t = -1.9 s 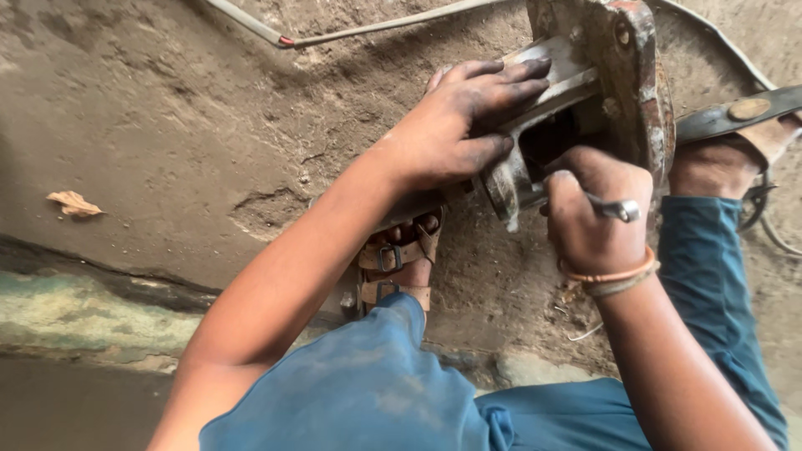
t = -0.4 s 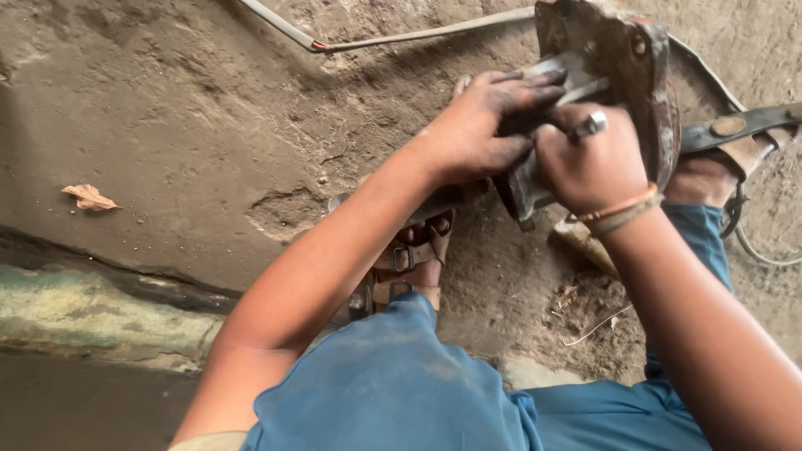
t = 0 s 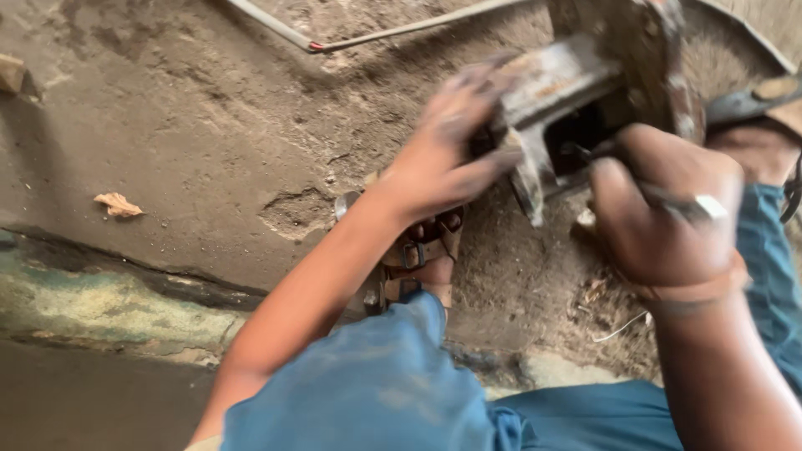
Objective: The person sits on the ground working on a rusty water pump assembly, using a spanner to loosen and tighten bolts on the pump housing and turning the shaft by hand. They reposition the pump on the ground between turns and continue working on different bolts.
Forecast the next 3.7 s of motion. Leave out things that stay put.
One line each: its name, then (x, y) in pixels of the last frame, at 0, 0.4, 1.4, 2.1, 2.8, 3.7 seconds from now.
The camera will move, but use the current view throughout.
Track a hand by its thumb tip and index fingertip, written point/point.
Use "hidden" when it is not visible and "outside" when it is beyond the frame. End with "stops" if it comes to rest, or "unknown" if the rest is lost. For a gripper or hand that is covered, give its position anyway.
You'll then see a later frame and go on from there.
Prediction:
rusty water pump assembly: (570, 125) (527, 97) (497, 98) (492, 122) (496, 116) (423, 93)
steel spanner: (658, 197) (573, 332) (511, 284) stops
left hand: (508, 156)/(507, 72) (417, 214)/(378, 149) (350, 148)/(344, 49) (350, 151)/(348, 67) (339, 158)/(333, 65) (331, 163)/(326, 58)
right hand: (608, 163)/(614, 178) (555, 320)/(569, 310) (458, 211)/(454, 204) (448, 205)/(441, 198) (555, 223)/(550, 210) (615, 88)/(626, 70)

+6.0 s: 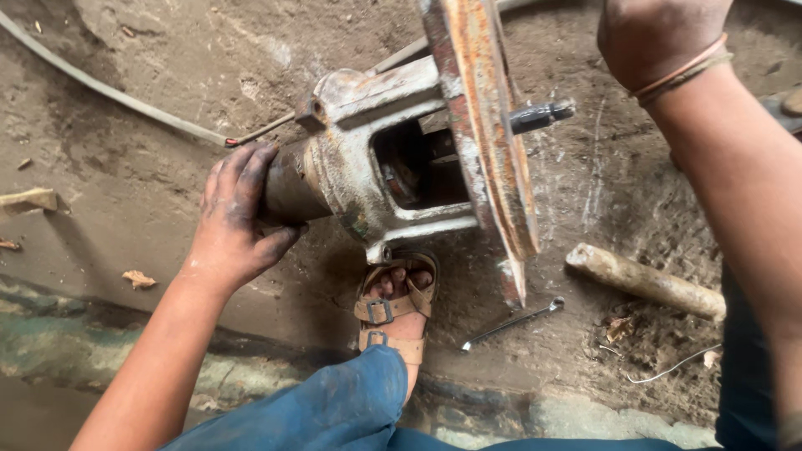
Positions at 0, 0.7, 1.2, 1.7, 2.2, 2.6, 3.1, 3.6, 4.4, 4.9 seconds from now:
rusty water pump assembly: (407, 160) (395, 154) (421, 137) (418, 148) (427, 159) (427, 147) (421, 163) (427, 183) stops
small metal nut: hidden hidden hidden hidden hidden hidden hidden hidden (730, 305) (605, 107)
left hand: (294, 237)/(271, 149) (291, 234)/(268, 145) (328, 206)/(288, 128) (340, 189)/(318, 113) (324, 186)/(345, 111) (371, 167)/(331, 116) (333, 180)/(305, 125) (397, 297)/(398, 290) (590, 263)/(606, 241) (450, 124)/(422, 18)
right hand: outside/(619, 24) (603, 112)/(598, 98) (571, 151)/(586, 154) (512, 180)/(574, 115) (517, 190)/(562, 139) (542, 178)/(561, 145) (570, 181)/(593, 139) (641, 227)/(664, 188) unknown

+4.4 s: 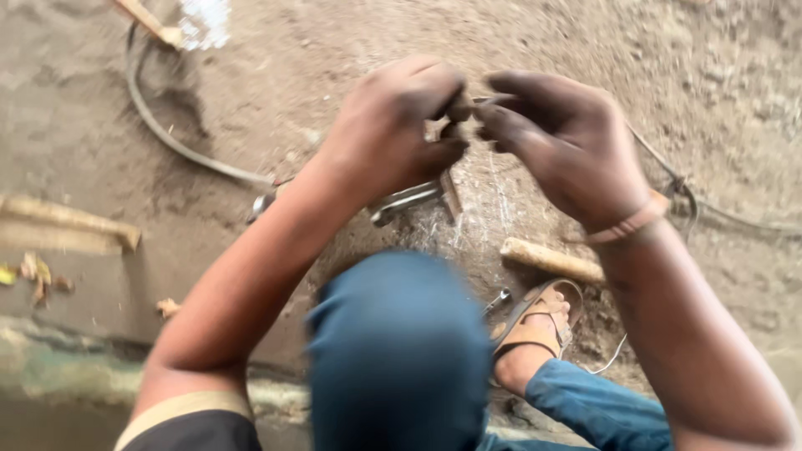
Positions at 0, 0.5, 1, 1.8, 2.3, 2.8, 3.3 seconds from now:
rusty water pump assembly: (403, 198) (403, 198) (388, 173) (383, 168) stops
small metal nut: (466, 109) (484, 159) (471, 170) (462, 151) stops
left hand: (446, 130)/(441, 108) (402, 139)/(387, 103) (397, 183)/(385, 137) (378, 171)/(378, 123) stops
right hand: (495, 120)/(494, 86) (486, 162)/(480, 150) (477, 180)/(472, 166) (464, 157)/(457, 143) (455, 144)/(458, 155) (452, 138)/(453, 155) (460, 158)/(450, 140)

